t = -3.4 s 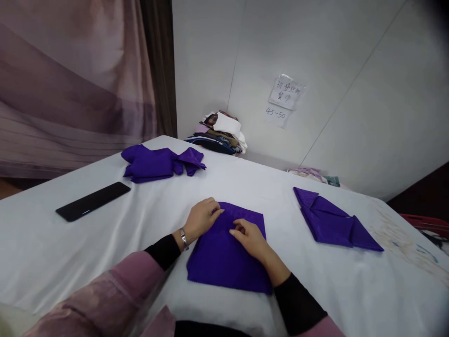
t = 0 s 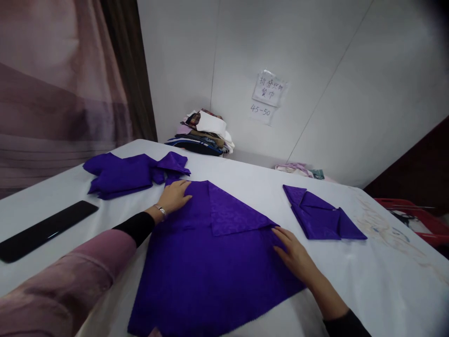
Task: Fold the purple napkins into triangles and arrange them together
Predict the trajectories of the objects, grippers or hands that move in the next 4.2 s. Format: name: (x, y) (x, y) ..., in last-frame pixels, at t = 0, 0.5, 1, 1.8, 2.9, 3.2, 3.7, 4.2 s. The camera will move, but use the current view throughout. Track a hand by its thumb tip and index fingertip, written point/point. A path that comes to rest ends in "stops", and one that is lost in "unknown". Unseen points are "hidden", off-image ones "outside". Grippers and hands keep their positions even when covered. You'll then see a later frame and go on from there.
purple cloth napkin: (210, 257) (209, 258) (221, 239) (215, 239) (219, 240) (223, 237) (223, 242) (232, 261)
left hand: (191, 195)/(192, 183) (171, 194)/(170, 187) (180, 173)/(175, 165) (185, 211)/(185, 205) unknown
right hand: (277, 247)/(271, 231) (246, 216)/(238, 213) (272, 184)/(271, 182) (248, 201)/(245, 196) (292, 256)/(282, 246) (288, 248)/(282, 246) (295, 274)/(286, 261) (331, 309)/(317, 294)

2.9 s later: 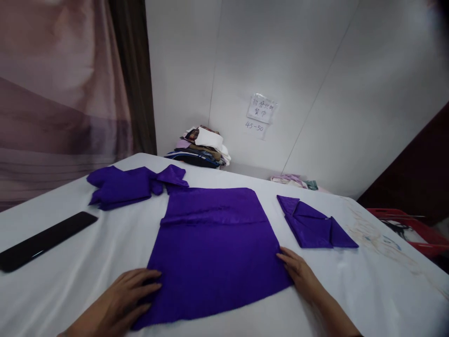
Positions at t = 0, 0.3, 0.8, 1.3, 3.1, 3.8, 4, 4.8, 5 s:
purple cloth napkin: (214, 251) (218, 246) (219, 249) (227, 265) (216, 240) (226, 245) (227, 244) (216, 238) (215, 237)
right hand: (286, 265)/(277, 255) (282, 257)/(276, 255) (289, 283)/(280, 270) (321, 313)/(309, 300) (269, 221)/(271, 213) (269, 221)/(271, 216) (269, 221)/(270, 216) (260, 222)/(261, 213) (215, 250)/(218, 229)

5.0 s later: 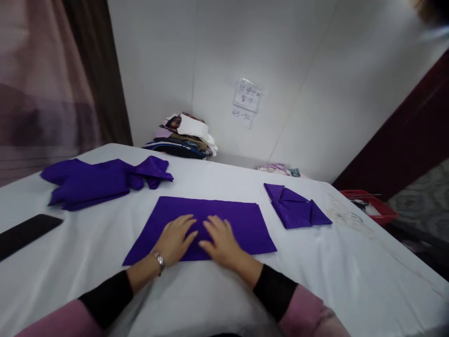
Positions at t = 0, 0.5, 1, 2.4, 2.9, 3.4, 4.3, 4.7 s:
left hand: (191, 229)/(193, 219) (198, 245)/(197, 226) (192, 239)/(188, 221) unknown
right hand: (206, 240)/(207, 220) (244, 251)/(250, 233) (260, 217)/(261, 217) (219, 226)/(224, 211) (237, 242)/(243, 224) (210, 235)/(219, 214) (249, 221)/(255, 212) (249, 221)/(256, 213)

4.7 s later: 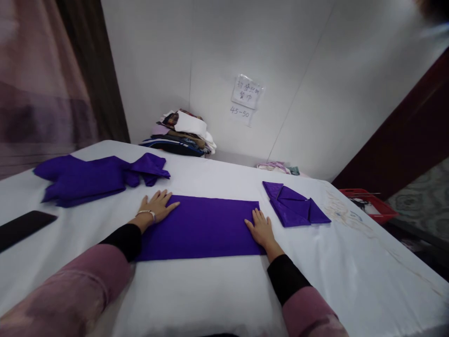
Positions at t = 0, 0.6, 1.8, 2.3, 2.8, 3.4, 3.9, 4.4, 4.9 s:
left hand: (176, 203)/(171, 193) (192, 223)/(186, 208) (204, 211)/(200, 200) (160, 203)/(155, 197) (160, 202)/(158, 200) (152, 201)/(154, 204) (185, 225)/(184, 212) (186, 230)/(181, 213) (177, 242)/(175, 222)
right hand: (246, 220)/(253, 211) (232, 218)/(239, 207) (247, 211)/(251, 203) (253, 205)/(256, 200) (248, 217)/(252, 208) (247, 220)/(249, 211) (218, 236)/(221, 220) (260, 238)/(264, 226) (227, 259)/(228, 235)

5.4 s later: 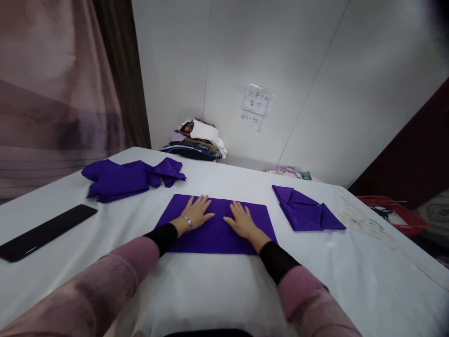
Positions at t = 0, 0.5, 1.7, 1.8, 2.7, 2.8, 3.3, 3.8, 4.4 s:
purple cloth napkin: (217, 225) (217, 225) (219, 225) (219, 225) (244, 224) (246, 225) stops
right hand: (225, 218)/(230, 205) (259, 208)/(264, 203) (193, 271)/(194, 243) (192, 270)/(194, 242) (257, 228)/(258, 222) (260, 231)/(259, 225) (272, 232)/(272, 225) (275, 233)/(280, 220) (277, 242)/(277, 230)

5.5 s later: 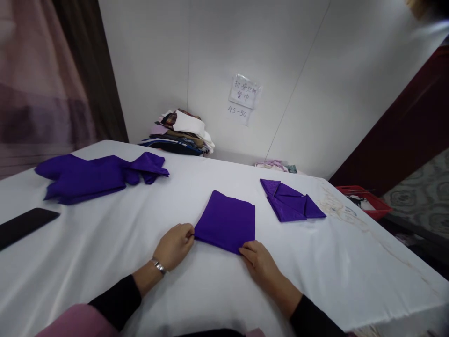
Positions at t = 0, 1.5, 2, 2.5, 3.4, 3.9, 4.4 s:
left hand: (190, 237)/(193, 237) (208, 239)/(209, 225) (207, 234)/(209, 221) (213, 232)/(213, 214) (214, 232)/(211, 214) (214, 230)/(211, 215) (213, 228)/(211, 210)
right hand: (245, 255)/(235, 251) (252, 207)/(247, 201) (254, 199)/(250, 194) (190, 225)/(189, 208) (198, 217)/(198, 203) (224, 194)/(228, 188) (249, 210)/(248, 207)

